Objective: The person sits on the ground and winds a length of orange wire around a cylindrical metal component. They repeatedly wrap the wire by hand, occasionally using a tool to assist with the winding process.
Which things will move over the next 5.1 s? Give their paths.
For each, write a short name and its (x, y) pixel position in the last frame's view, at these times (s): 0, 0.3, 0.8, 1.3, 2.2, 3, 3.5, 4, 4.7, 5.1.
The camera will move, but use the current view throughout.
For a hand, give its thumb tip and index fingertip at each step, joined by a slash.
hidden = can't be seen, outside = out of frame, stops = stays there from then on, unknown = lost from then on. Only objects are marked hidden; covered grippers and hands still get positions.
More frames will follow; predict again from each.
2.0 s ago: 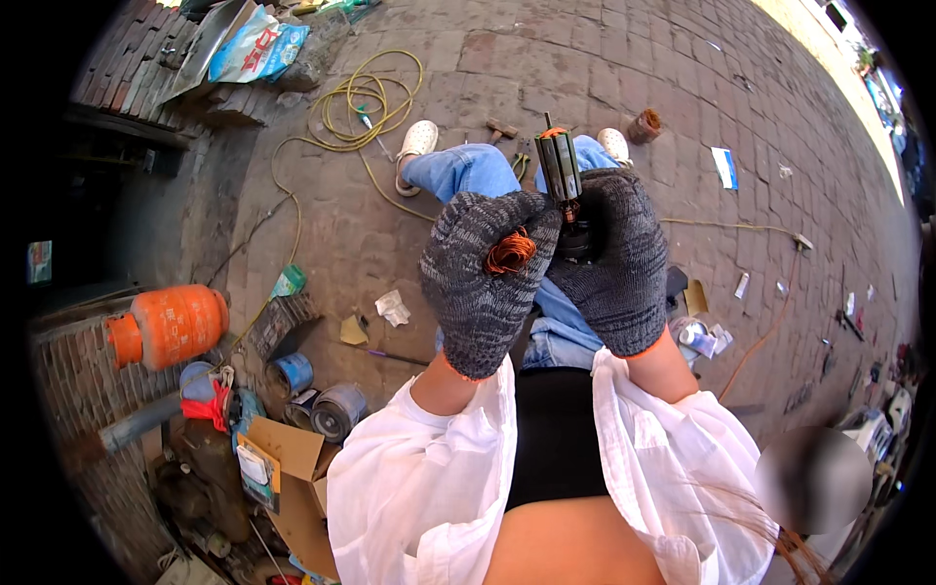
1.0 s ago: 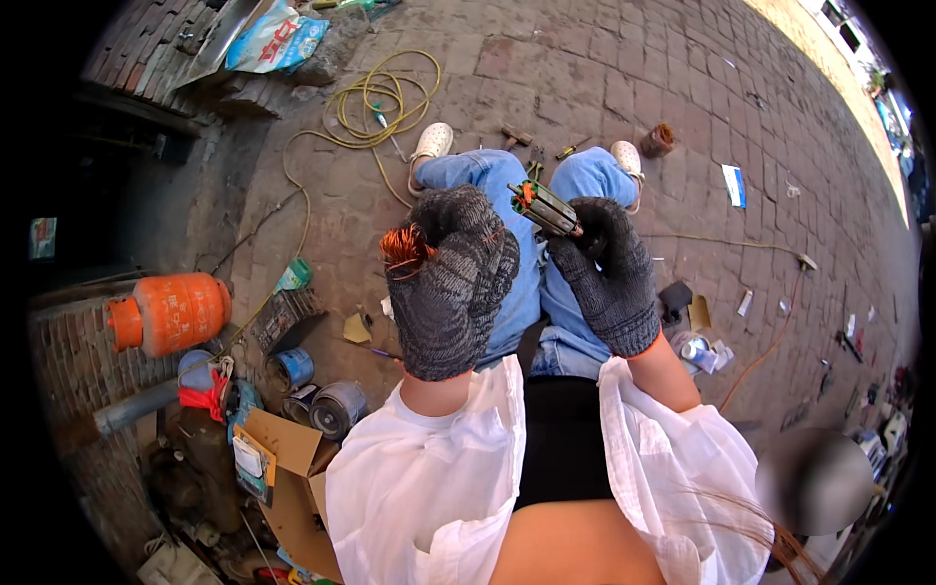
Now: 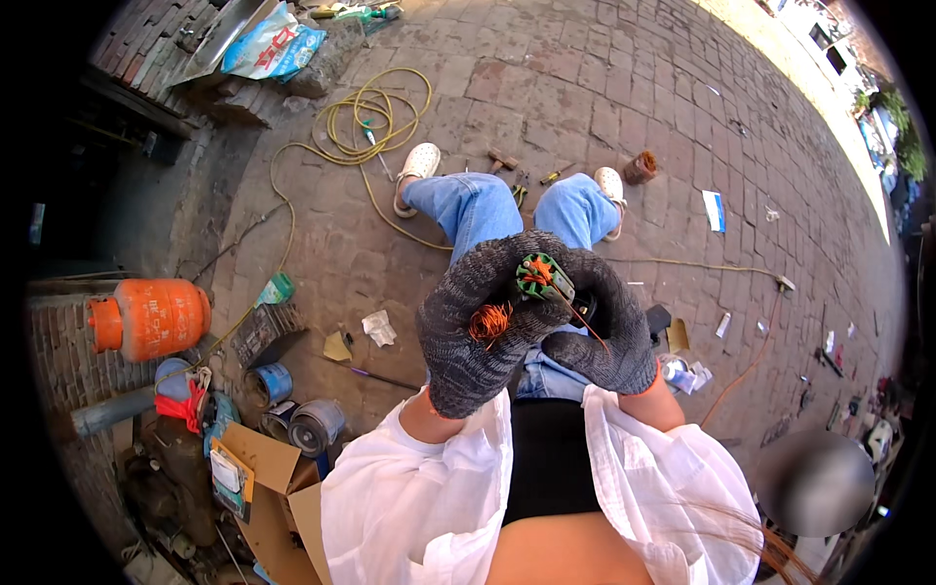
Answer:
cylindrical metal motor armature: (544, 278) (531, 279) (535, 284) (567, 308) (490, 220) hidden hidden hidden hidden hidden
bundle of orange copper wire: (490, 322) (481, 323) (484, 324) (546, 353) (443, 245) (439, 218) (502, 200) (536, 197) (544, 238) (536, 224)
left hand: (559, 316)/(532, 252) (556, 303)/(532, 253) (554, 305)/(527, 255) (550, 328)/(563, 287) (499, 240)/(488, 210) (464, 222)/(469, 202) (518, 235)/(513, 194) (521, 233)/(521, 195) (529, 247)/(535, 227) (530, 233)/(519, 193)
right hand: (544, 343)/(557, 273) (567, 334)/(592, 282) (582, 304)/(584, 283) (651, 296)/(625, 277) (707, 264)/(683, 249) (705, 173)/(694, 158) (705, 174)/(689, 171) (568, 232)/(562, 213) (561, 221)/(534, 209) (538, 249)/(531, 226)

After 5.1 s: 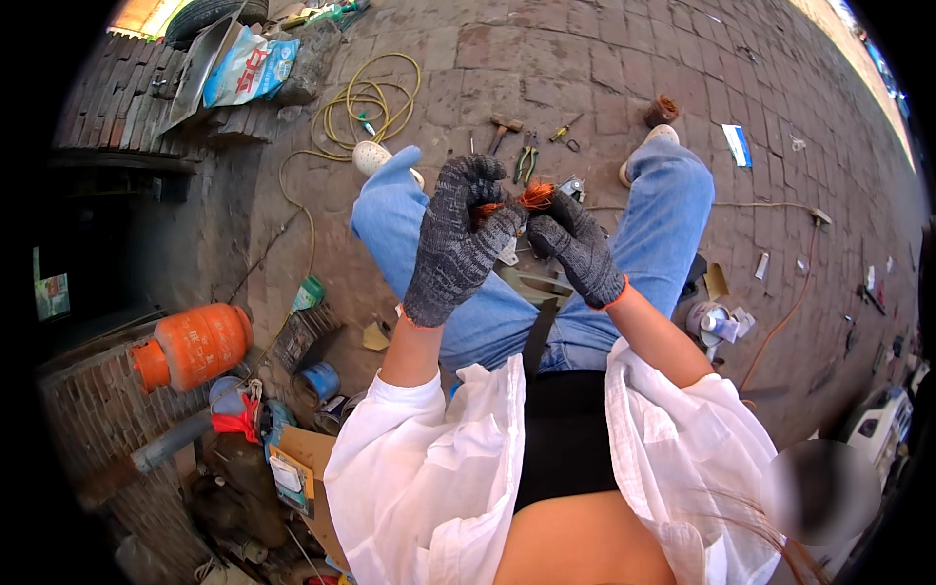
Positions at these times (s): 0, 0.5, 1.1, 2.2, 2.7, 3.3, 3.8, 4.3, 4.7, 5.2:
cylindrical metal motor armature: hidden hidden hidden hidden (524, 261) hidden hidden (534, 295) (548, 191) (535, 252)
bundle of orange copper wire: (522, 199) (529, 217) (512, 231) (513, 193) (516, 211) (494, 187) (505, 209) (513, 205) (544, 254) (524, 180)
left hand: (515, 212)/(495, 172) (494, 212)/(493, 192) (511, 222)/(507, 199) (490, 216)/(497, 184) (478, 212)/(492, 199) (478, 200)/(475, 198) (491, 213)/(483, 198) (501, 218)/(495, 203) (507, 243)/(512, 236) (494, 194)/(501, 189)
right hand: (530, 225)/(522, 200) (537, 227)/(534, 214) (536, 220)/(534, 209) (522, 215)/(527, 177) (539, 227)/(530, 217) (530, 243)/(525, 236) (535, 221)/(535, 212) (538, 223)/(540, 209) (572, 215)/(556, 200) (547, 225)/(546, 209)

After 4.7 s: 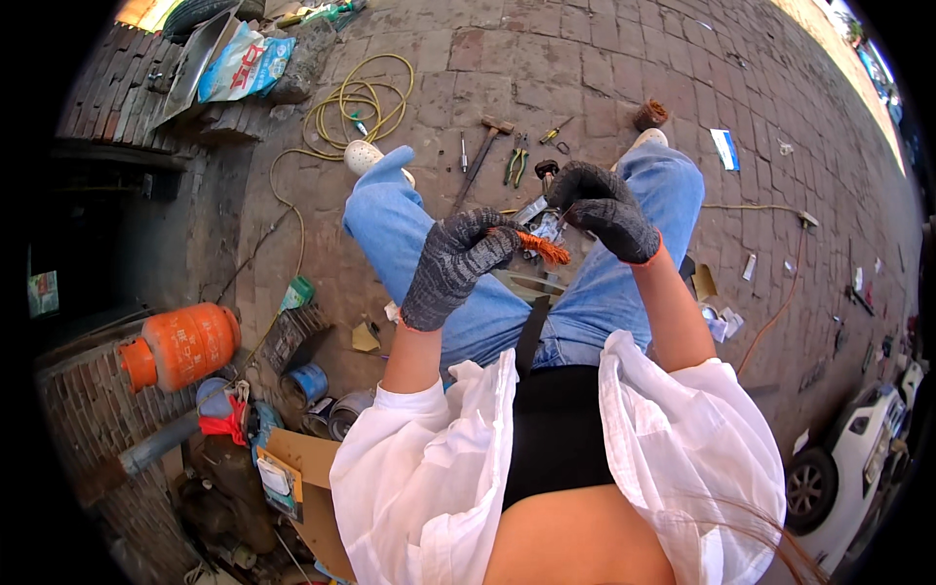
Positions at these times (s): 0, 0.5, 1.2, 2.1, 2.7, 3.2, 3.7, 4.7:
cylindrical metal motor armature: (546, 184) (532, 243) (528, 195) (512, 215) (507, 222) (501, 264) (523, 223) (607, 236)
bundle of orange copper wire: (541, 246) (523, 172) (556, 248) (442, 152) (417, 152) (381, 173) (331, 169) (255, 76)
left hand: (505, 234)/(509, 228) (494, 184)/(500, 181) (509, 217)/(512, 210) (422, 168)/(455, 156) (408, 169)/(439, 160) (376, 185)/(412, 173) (331, 183)/(362, 157) (268, 100)/(304, 101)
right hand: (569, 208)/(553, 194) (545, 216)/(543, 201) (544, 205)/(537, 195) (497, 243)/(506, 200) (567, 198)/(547, 187) (506, 221)/(482, 207) (512, 248)/(509, 212) (613, 235)/(572, 217)

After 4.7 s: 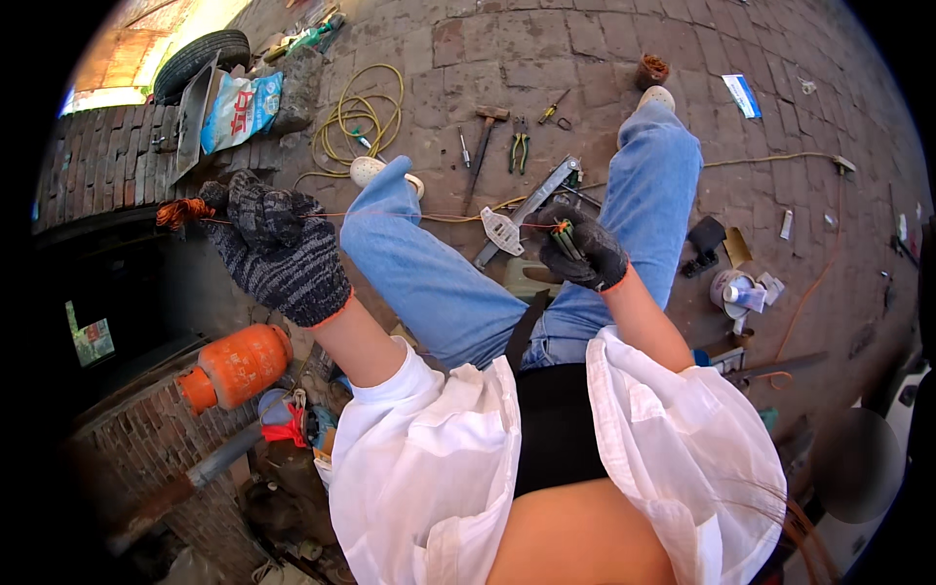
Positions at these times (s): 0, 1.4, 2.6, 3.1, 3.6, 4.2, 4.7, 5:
cylindrical metal motor armature: (565, 238) (551, 184) (559, 232) (562, 231) (612, 170) hidden hidden hidden
bundle of orange copper wire: (186, 212) hidden hidden hidden hidden hidden (91, 114) (418, 76)
left hand: (204, 221)/(227, 214) (72, 200)/(80, 182) unknown
right hand: (568, 237)/(525, 223) (545, 191)/(519, 172) (560, 250)/(548, 216) (583, 236)/(557, 204) (623, 173)/(599, 151) (557, 210)/(552, 183) (558, 133)/(560, 119) (461, 155)/(453, 115)

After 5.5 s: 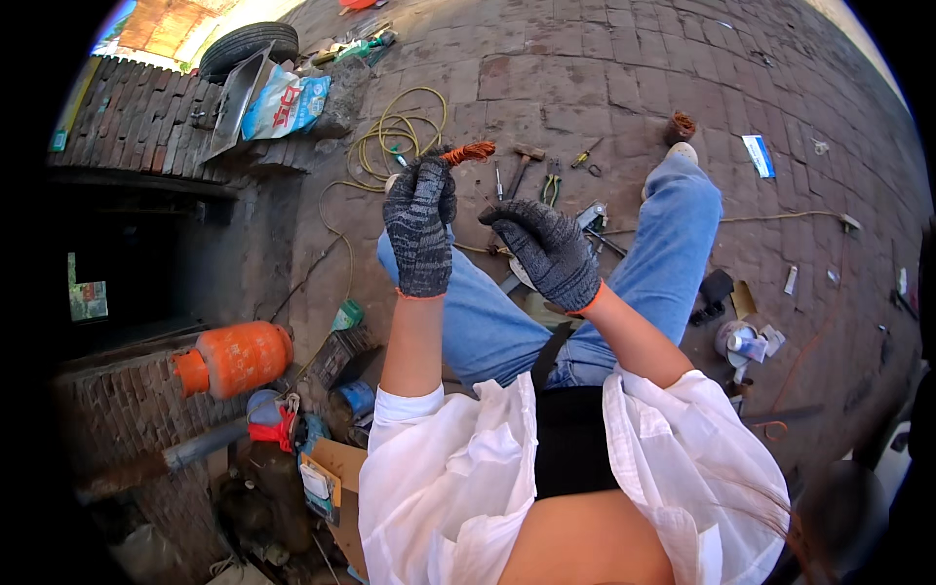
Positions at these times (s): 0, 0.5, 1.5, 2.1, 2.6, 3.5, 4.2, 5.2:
bundle of orange copper wire: (468, 152) (504, 186) (526, 247) (524, 224) (522, 242) (542, 286) (521, 246) (526, 237)
left hand: (433, 167)/(441, 156) (470, 187)/(473, 171) (503, 235)/(501, 229) (499, 228)/(501, 227) (509, 245)/(509, 242) (522, 266)/(517, 263) (506, 240)/(500, 238) (507, 231)/(502, 231)
right hand: (504, 232)/(493, 215) (525, 255)/(513, 240) (536, 227)/(530, 224) (521, 270)/(516, 257) (532, 258)/(528, 259) (545, 242)/(546, 237) (528, 263)/(527, 254) (531, 267)/(527, 254)

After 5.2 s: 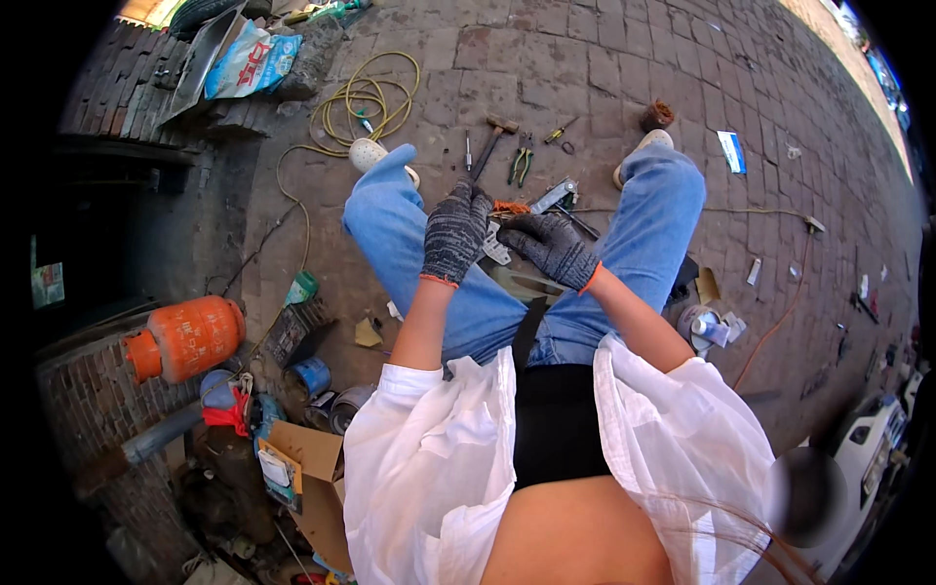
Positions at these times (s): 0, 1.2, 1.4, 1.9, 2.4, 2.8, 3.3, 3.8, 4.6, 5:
cylindrical metal motor armature: hidden hidden (542, 172) (497, 237) (584, 187) (561, 206) (532, 230) hidden hidden (541, 237)
bundle of orange copper wire: (509, 208) (535, 257) (499, 210) (505, 185) (485, 192) (505, 212) (513, 213) (508, 211) (530, 219) (511, 202)
left hand: (489, 200)/(483, 200) (510, 234)/(511, 233) (479, 192)/(471, 192) (485, 181)/(478, 182) (459, 183)/(458, 183) (485, 192)/(481, 193) (486, 195)/(484, 192) (486, 192)/(481, 189) (487, 195)/(490, 195) (482, 189)/(488, 193)
right hand: (514, 239)/(509, 225) (551, 195)/(542, 188) (528, 218)/(521, 207) (521, 226)/(512, 212) (529, 202)/(521, 196) (532, 187)/(524, 179) (535, 193)/(526, 189) (547, 192)/(540, 188) (527, 180)/(515, 181) (540, 191)/(528, 195)

